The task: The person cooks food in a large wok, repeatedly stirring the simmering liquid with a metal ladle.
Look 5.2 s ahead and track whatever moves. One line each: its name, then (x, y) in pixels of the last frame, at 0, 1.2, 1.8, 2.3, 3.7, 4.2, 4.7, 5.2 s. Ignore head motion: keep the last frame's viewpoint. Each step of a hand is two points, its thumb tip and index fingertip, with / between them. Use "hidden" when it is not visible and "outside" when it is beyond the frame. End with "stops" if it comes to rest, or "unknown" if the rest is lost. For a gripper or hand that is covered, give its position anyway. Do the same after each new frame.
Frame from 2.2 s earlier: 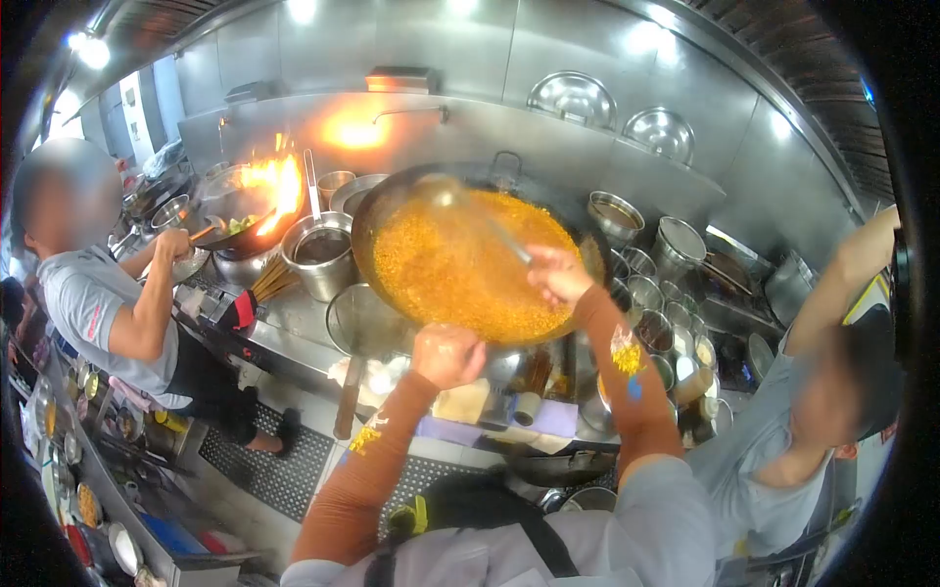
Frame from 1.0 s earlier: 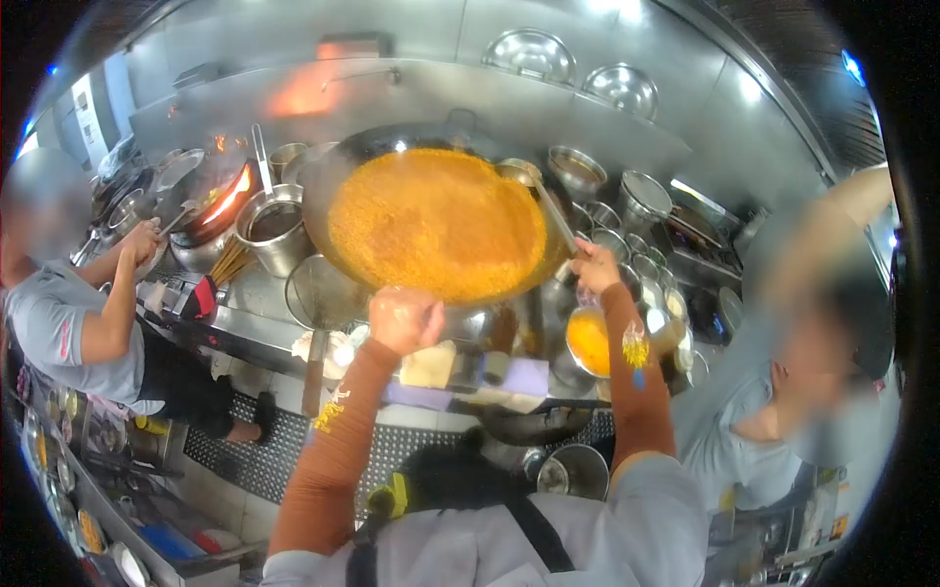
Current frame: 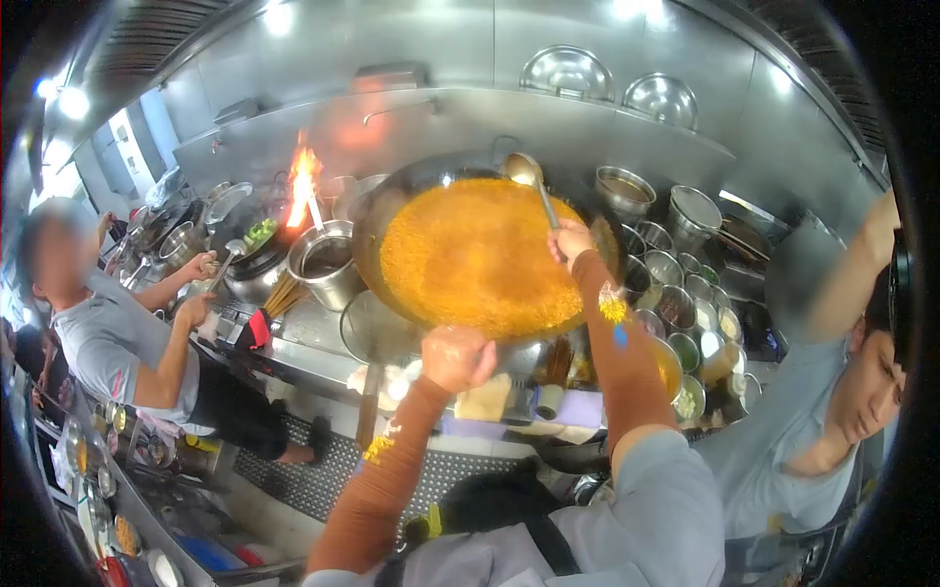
long metal ladle with wooden handle: (545, 203) (447, 255) (550, 339) (483, 313) (613, 323) (517, 289) (501, 240) (547, 255)
left hand: (490, 345)/(479, 353) (489, 347)/(479, 354) (448, 457)/(455, 445) (471, 443)/(477, 435) (497, 340)/(481, 347) (494, 342)/(475, 350) stops
right hand: (548, 234)/(553, 217) (487, 306)/(482, 276) (647, 404)/(629, 372) (566, 388)/(549, 349) (727, 376)/(720, 349) (548, 314)/(557, 321) (501, 256)/(509, 260) (568, 274)/(572, 278)

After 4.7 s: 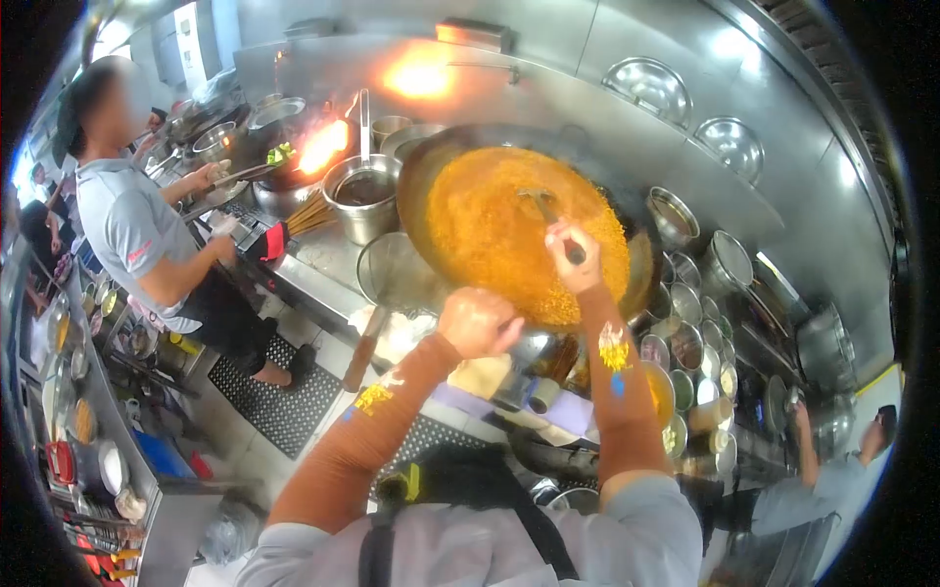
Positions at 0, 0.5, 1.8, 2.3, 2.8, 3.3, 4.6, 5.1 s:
large black wok: (524, 226) (529, 234) (545, 244) (532, 236) (539, 230) (544, 236) (585, 242) (585, 242)
long metal ladle with wooden handle: (554, 222) (592, 249) (625, 335) (586, 272) (580, 208) (546, 232) (525, 286) (525, 286)
right hand: (549, 237)/(555, 244) (607, 276)/(610, 282) (708, 405)/(697, 411) (621, 310)/(618, 317) (605, 216)/(601, 214) (562, 248)/(557, 248) (498, 422)/(493, 427) (503, 418)/(500, 426)

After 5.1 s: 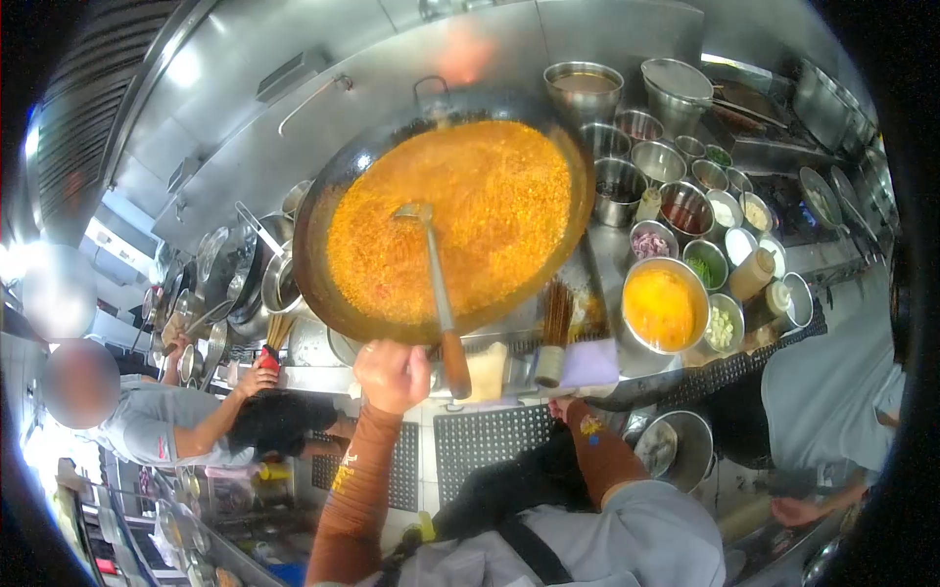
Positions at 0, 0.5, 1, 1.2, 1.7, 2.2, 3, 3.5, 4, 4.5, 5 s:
large black wok: (445, 216) (440, 219) (385, 247) (366, 254) (338, 270) (337, 300) (377, 272) (375, 252) (374, 250) (377, 259) (384, 265)
long metal ladle with wooden handle: (439, 291) (439, 291) (439, 291) (417, 266) (407, 156) (433, 186) (521, 332) (481, 223) (448, 153) (484, 207) (524, 280)
right hand: (548, 389)/(548, 399) (544, 404)/(546, 409) (440, 396)/(446, 372) (401, 338)/(408, 332) (343, 124)/(360, 141) (403, 170)/(418, 186) (510, 454)/(524, 466) (473, 278)/(475, 278) (443, 159)/(442, 164) (496, 237)/(496, 244) (544, 364)/(542, 369)

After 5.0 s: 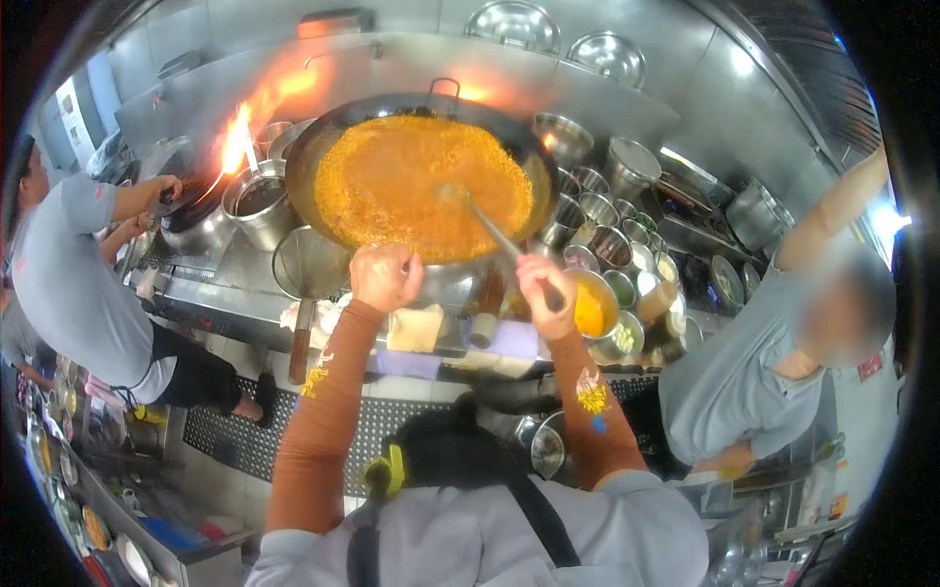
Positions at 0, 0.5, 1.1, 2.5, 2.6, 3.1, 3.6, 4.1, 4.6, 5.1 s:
long metal ladle with wooden handle: (499, 239) (511, 234) (464, 167) (524, 255) (522, 248) (443, 207) (412, 150) (479, 172) (512, 239) (528, 243)
left hand: (415, 261)/(403, 270) (415, 257)/(404, 268) (413, 253)/(402, 262) (415, 261)/(406, 269) (415, 260)/(406, 268) (415, 254)/(402, 265) (415, 251)/(402, 261) (416, 259)/(408, 267) (400, 231)/(402, 210) (252, 485)/(62, 305)
right hand: (526, 281)/(526, 282) (543, 286)/(542, 284) (474, 196)/(474, 196) (569, 307)/(566, 307) (598, 296)/(589, 296) (533, 232)/(526, 235) (424, 176)/(424, 173) (495, 201)/(493, 198) (543, 289)/(540, 283) (569, 294)/(563, 290)

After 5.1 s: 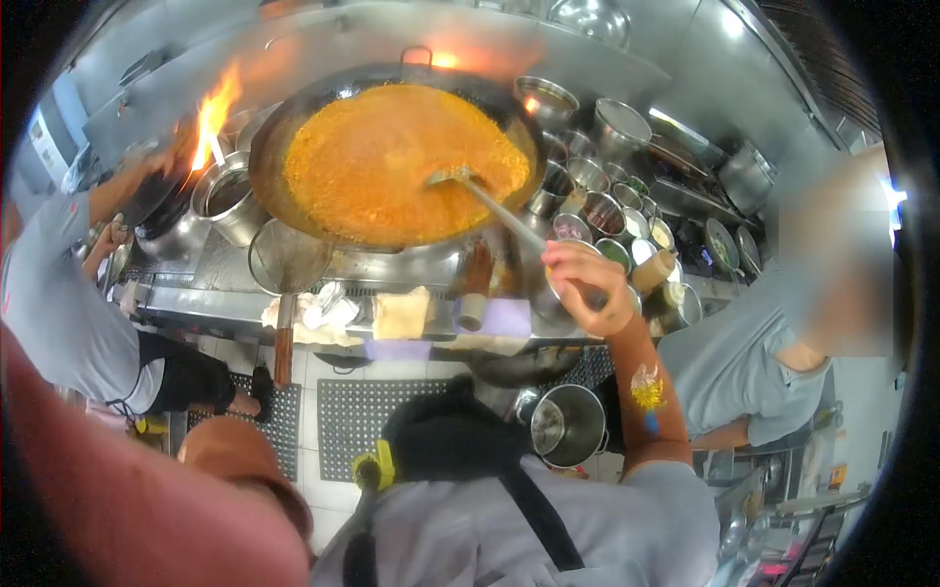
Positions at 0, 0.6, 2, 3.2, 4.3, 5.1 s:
large black wok: (398, 157) (398, 157) (396, 156) (382, 149) (402, 153) (418, 147)
long metal ladle with wooden handle: (514, 225) (461, 146) (423, 239) (429, 115) (472, 211) (524, 192)
right hand: (563, 280)/(557, 277) (481, 179)/(478, 174) (452, 292)/(450, 285) (449, 136)/(446, 132) (501, 260)/(498, 254) (565, 237)/(562, 233)

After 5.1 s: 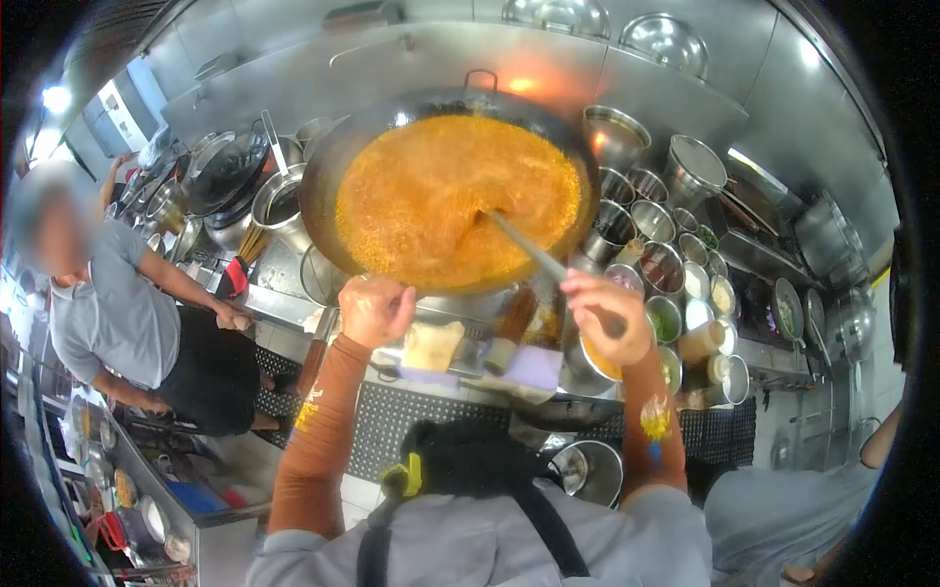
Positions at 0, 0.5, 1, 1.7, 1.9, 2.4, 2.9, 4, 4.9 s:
large black wok: (449, 191) (403, 181) (389, 182) (435, 198) (441, 199) (424, 184) (385, 184) (435, 202) (459, 198)
long metal ladle with wooden handle: (540, 257) (445, 179) (442, 157) (459, 262) (481, 295) (513, 243) (462, 157) (518, 245) (538, 244)
right hand: (579, 311)/(575, 307) (468, 208)/(465, 203) (469, 173)/(463, 173) (485, 310)/(483, 303) (516, 353)/(511, 346) (553, 297)/(545, 293) (490, 186)/(484, 180) (535, 303)/(532, 295) (548, 302)/(545, 297)

